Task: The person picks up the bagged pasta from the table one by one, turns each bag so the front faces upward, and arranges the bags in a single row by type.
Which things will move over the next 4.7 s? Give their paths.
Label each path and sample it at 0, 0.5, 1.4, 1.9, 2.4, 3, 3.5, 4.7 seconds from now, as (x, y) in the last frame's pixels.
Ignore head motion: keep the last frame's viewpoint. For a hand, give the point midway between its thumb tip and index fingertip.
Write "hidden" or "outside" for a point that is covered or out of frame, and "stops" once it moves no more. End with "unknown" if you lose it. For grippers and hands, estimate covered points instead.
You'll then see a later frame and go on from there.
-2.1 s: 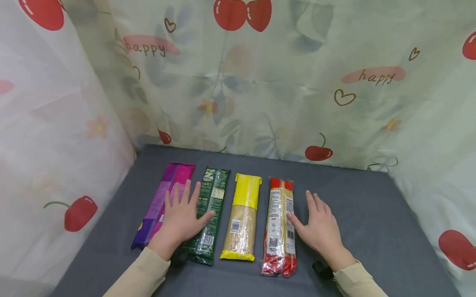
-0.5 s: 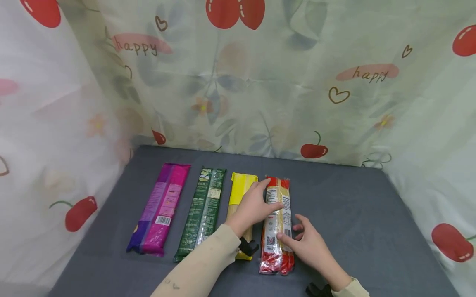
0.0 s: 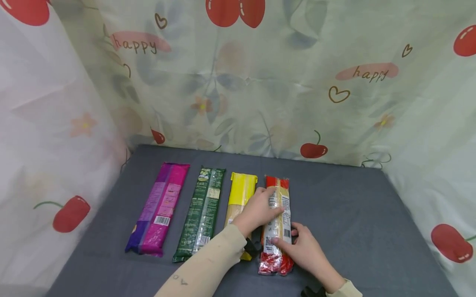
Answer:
red spaghetti bag: (277, 224) (276, 224) (278, 223) (283, 217) (290, 206) (284, 202) (279, 204) (282, 215)
left hand: (278, 196) (276, 197) (274, 194) (276, 190) (279, 183) (274, 188) (269, 188) (273, 191)
right hand: (281, 227) (278, 227) (281, 220) (288, 214) (294, 207) (283, 217) (278, 221) (288, 213)

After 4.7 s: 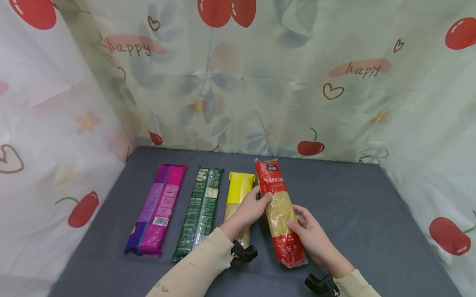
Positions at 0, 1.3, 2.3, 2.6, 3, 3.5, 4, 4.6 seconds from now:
red spaghetti bag: (280, 212) (301, 208) (313, 198) stops
left hand: (270, 189) (292, 206) (306, 217) (298, 215) (269, 194) (243, 185) stops
right hand: (286, 210) (307, 205) (319, 196) (318, 194) (302, 190) (274, 201) (250, 218) (241, 227)

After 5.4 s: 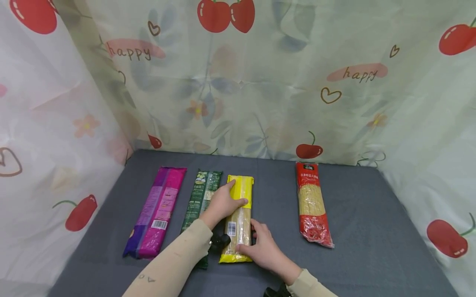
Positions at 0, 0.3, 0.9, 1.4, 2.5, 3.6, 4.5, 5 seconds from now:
yellow spaghetti bag: (239, 217) (240, 217) (243, 209) (248, 200) (250, 197) (248, 204) (262, 201) (276, 198)
left hand: (241, 187) (241, 187) (241, 177) (243, 169) (240, 171) (238, 174) (252, 186) (269, 207)
right hand: (241, 228) (242, 228) (248, 219) (253, 212) (252, 216) (258, 217) (267, 212) (281, 208)

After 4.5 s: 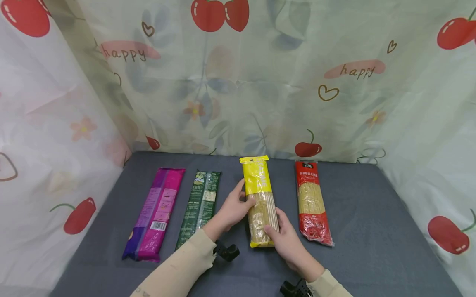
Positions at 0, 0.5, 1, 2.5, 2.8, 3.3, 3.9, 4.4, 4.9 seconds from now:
yellow spaghetti bag: (260, 200) (275, 198) (277, 199) stops
left hand: (250, 186) (268, 206) (270, 210) (234, 189) (220, 181) (212, 172) (211, 178) (207, 173) (201, 164)
right hand: (266, 212) (280, 207) (280, 208) (260, 202) (243, 209) (209, 234) (204, 242) (203, 242) (210, 233)

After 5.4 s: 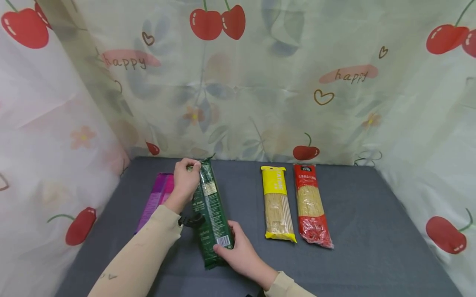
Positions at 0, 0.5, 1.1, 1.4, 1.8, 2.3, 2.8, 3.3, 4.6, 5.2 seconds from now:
green spaghetti bag: (210, 213) (214, 212) (227, 197) (230, 189) (229, 195) (226, 195) (224, 199) (230, 205) (241, 205) (242, 205)
left hand: (201, 164) (204, 164) (219, 169) (221, 168) (222, 178) (219, 181) (213, 178) (220, 180) (235, 199) (235, 201)
right hand: (219, 229) (224, 227) (237, 211) (244, 206) (241, 211) (235, 221) (237, 215) (238, 220) (248, 215) (249, 211)

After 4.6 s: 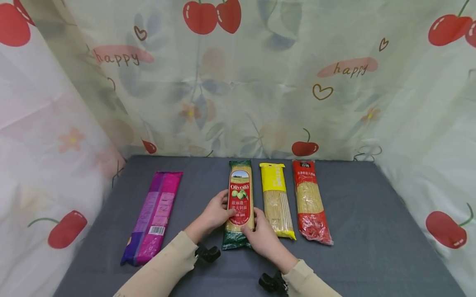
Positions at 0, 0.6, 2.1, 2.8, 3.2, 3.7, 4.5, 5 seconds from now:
pink and purple pasta bag: (153, 217) (153, 217) (153, 217) (154, 220) (151, 221) (157, 217) (173, 206) (177, 207)
left hand: (234, 197) (233, 199) (170, 177) (169, 179) (166, 175) (164, 167) (170, 157) (178, 159)
right hand: (247, 213) (248, 210) (162, 241) (159, 244) (160, 245) (168, 241) (181, 228) (185, 226)

